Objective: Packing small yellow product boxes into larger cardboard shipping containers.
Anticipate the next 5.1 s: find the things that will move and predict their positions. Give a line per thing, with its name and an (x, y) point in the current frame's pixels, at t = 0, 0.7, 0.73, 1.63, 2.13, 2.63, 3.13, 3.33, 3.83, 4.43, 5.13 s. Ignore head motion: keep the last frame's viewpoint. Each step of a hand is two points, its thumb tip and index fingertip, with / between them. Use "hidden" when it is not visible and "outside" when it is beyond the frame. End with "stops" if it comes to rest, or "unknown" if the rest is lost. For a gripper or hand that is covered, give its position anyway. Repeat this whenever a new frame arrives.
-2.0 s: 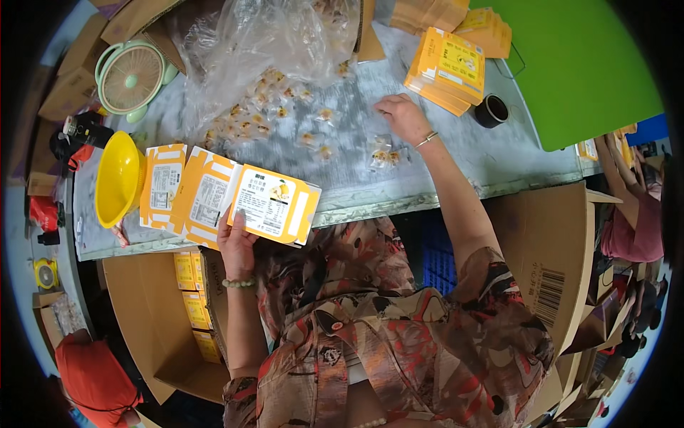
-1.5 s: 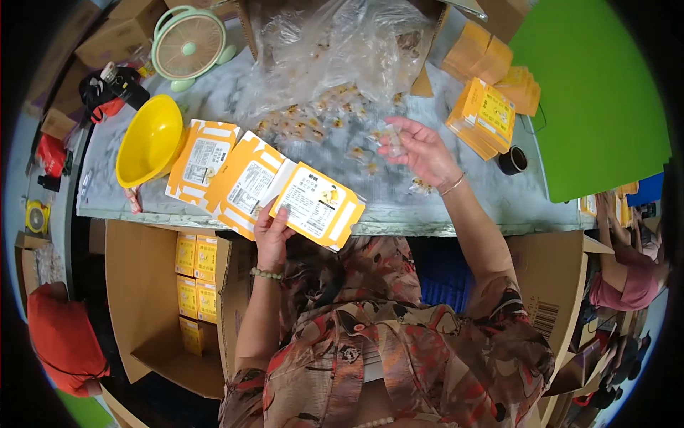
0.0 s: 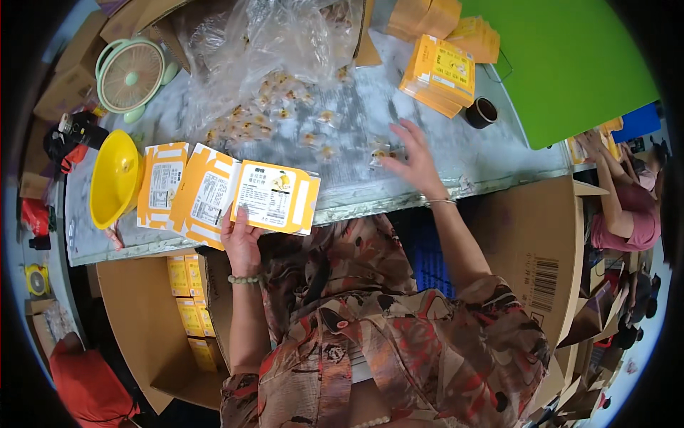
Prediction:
yellow product box: (273, 198) (330, 162) (332, 161) (262, 190) (296, 166) (252, 164) (259, 192) (264, 183) (260, 186) (294, 167) (305, 235)
bunch of wrapped candies: (383, 154) (374, 171) (374, 171) hidden hidden hidden hidden hidden hidden hidden hidden
left hand: (239, 210)/(238, 199) (305, 177)/(297, 166) (306, 177)/(298, 167) (237, 217)/(233, 206) (272, 187)/(267, 176) (244, 202)/(256, 184) (236, 219)/(236, 204) (236, 210)/(237, 198) (233, 216)/(236, 200) (270, 190)/(264, 179) (289, 244)/(245, 204)
right hand: (389, 154)/(394, 128) (384, 153)/(386, 139) (380, 154)/(380, 141) (323, 148)/(320, 130) (350, 147)/(340, 136) (265, 174)/(261, 138) (298, 134)/(295, 119) (339, 157)/(333, 139) (317, 176)/(309, 167) (341, 153)/(338, 139) (340, 176)/(329, 129)

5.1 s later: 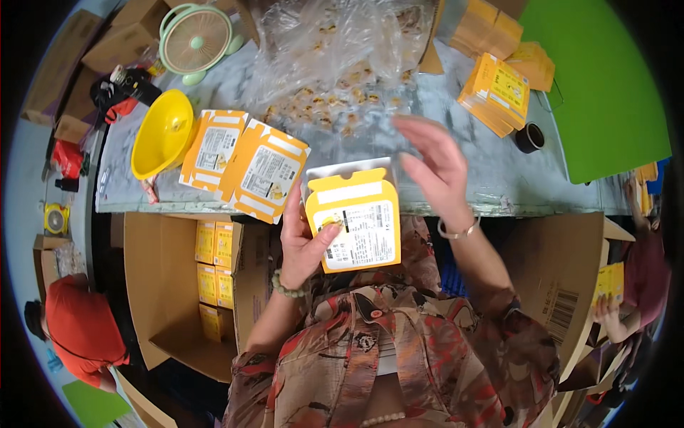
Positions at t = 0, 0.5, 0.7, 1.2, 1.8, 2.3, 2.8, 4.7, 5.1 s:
yellow product box: (354, 221) (345, 258) (346, 261) (336, 255) (278, 234) (308, 252) (304, 230) (236, 332) (228, 327)
yellow product box: (267, 171) (267, 171) (267, 171) (267, 171) (267, 171) (267, 171) (267, 171) hidden (289, 162)
left hand: (336, 227)/(301, 181) (313, 238)/(322, 227) (327, 259)/(332, 241) (327, 276)/(309, 233) (288, 271)/(256, 221) (315, 273)/(296, 247) (295, 253)/(266, 227) (243, 329)/(246, 332) (249, 212)/(239, 203)
right hand: (401, 171)/(398, 126) (375, 229)/(364, 217) (375, 250)/(365, 236) (368, 233)/(357, 202) (303, 176)/(294, 174) (332, 241)/(324, 221) (359, 160)/(342, 161) (254, 275)/(245, 269) (308, 131)/(314, 115)

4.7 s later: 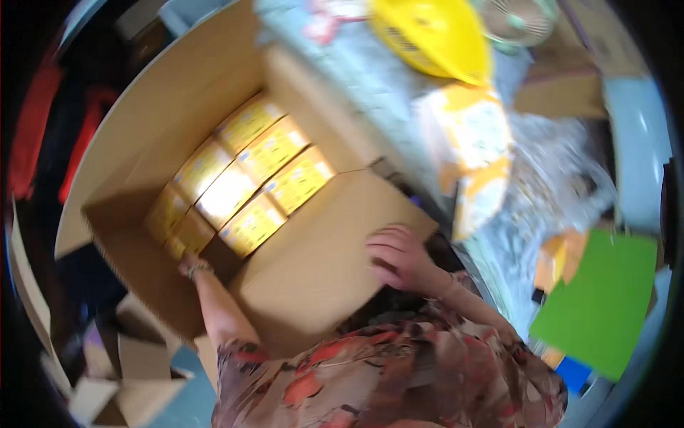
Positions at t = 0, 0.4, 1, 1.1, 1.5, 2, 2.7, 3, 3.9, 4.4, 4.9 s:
yellow product box: (191, 234) (206, 236) stops
yellow product box: hidden (463, 182) (458, 289) (459, 295) (464, 314) (485, 302) (468, 305) (454, 305) (473, 212) (475, 209) (486, 212)
left hand: (197, 233)/(196, 237) (439, 202)/(432, 178) (462, 271)/(470, 248) (465, 285)/(471, 263) (465, 320)/(476, 287) (491, 304)/(503, 271) (483, 287)/(482, 276) (459, 300)/(463, 287) (471, 219)/(465, 206) (475, 216)/(468, 202) (486, 221)/(478, 210)
right hand: (385, 262)/(382, 248) (508, 195)/(518, 189) (482, 289)/(493, 270) (481, 300)/(492, 284) (487, 315)/(485, 315) (528, 295)/(539, 283) (485, 299)/(494, 283) (472, 297)/(474, 290) (514, 266)/(524, 258) (516, 266)/(528, 259) (522, 245)/(512, 224)

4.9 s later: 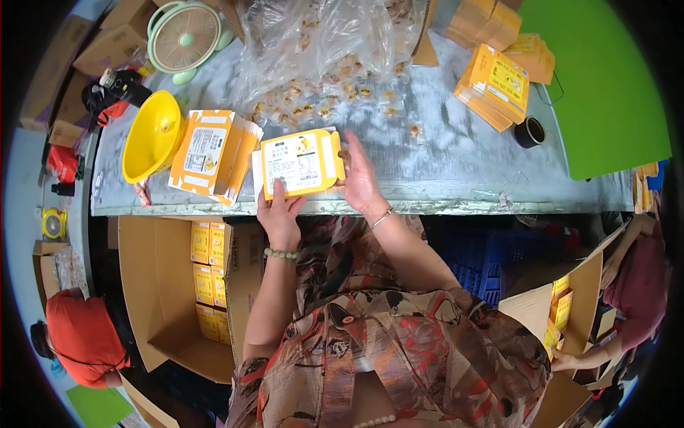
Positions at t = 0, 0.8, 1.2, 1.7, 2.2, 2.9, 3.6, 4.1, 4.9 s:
yellow product box: (299, 163) (293, 171) (328, 146) (271, 173) (295, 173) (337, 153) (321, 257) (326, 270) (236, 277)
left hand: (277, 183)/(277, 178) (270, 191)/(271, 185) (303, 163)/(302, 157) (251, 208)/(264, 192) (267, 197)/(272, 188) (312, 180)/(315, 169) (291, 256)/(273, 229) (290, 272)/(294, 253) (193, 259)/(221, 247)
right hand: (349, 142)/(341, 134) (383, 149)/(384, 125) (363, 138)/(373, 122) (342, 97)/(339, 85) (407, 147)/(401, 128) (372, 145)/(379, 118) (344, 231)/(338, 203) (342, 257)/(326, 247) (254, 335)/(192, 298)

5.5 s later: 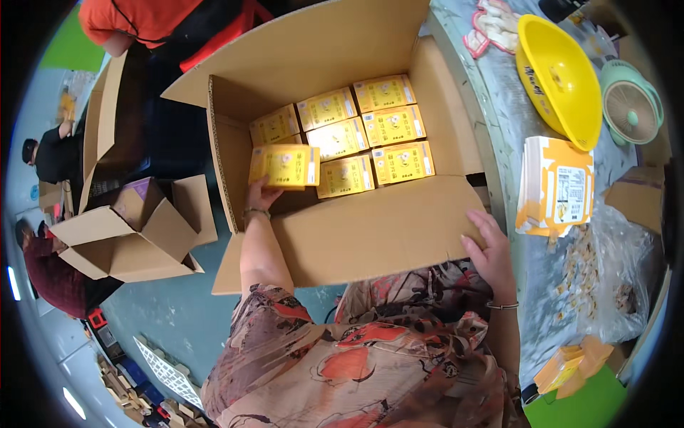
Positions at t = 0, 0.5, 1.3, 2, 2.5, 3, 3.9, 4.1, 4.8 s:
yellow product box: (284, 166) (289, 195) (299, 192) (312, 205) (312, 205) (312, 205) hidden hidden hidden
yellow product box: (564, 190) (564, 190) (564, 190) (552, 181) (563, 201) (501, 314) (490, 339) (483, 338) (477, 297)
left hand: (267, 176)/(267, 172) (273, 202)/(274, 203) (309, 169)/(306, 165) (533, 207)/(546, 172) (539, 197)/(552, 174) (505, 291)/(529, 275) (499, 319)/(511, 298) (494, 305)/(496, 298) (475, 276)/(480, 264)
right hand: (470, 240)/(472, 214) (471, 245)/(472, 224) (472, 247)/(475, 234) (565, 178)/(579, 162) (586, 208)/(597, 201) (525, 322)/(534, 317) (511, 344)/(528, 328) (508, 346)/(521, 330) (539, 251)/(543, 243)

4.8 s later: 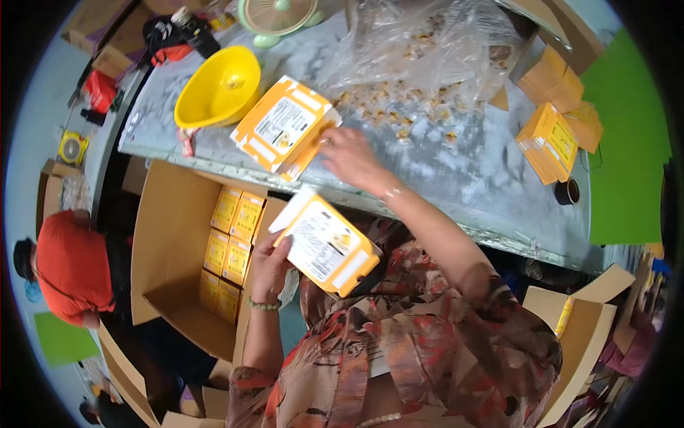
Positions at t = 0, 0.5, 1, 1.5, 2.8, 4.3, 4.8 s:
yellow product box: (326, 243) (359, 208) (360, 219) (333, 199) (371, 171) (384, 166) (339, 174)
left hand: (287, 242)/(291, 231) (329, 217)/(319, 194) (330, 230)/(322, 208) (295, 206)/(300, 201) (341, 180)/(340, 177) (353, 172)/(353, 167) (300, 195)/(316, 186)
right hand: (324, 162)/(322, 155) (413, 161)/(408, 147) (426, 190)/(425, 167) (403, 190)/(401, 174) (409, 178)/(416, 160) (435, 158)/(421, 150) (452, 143)/(457, 132)

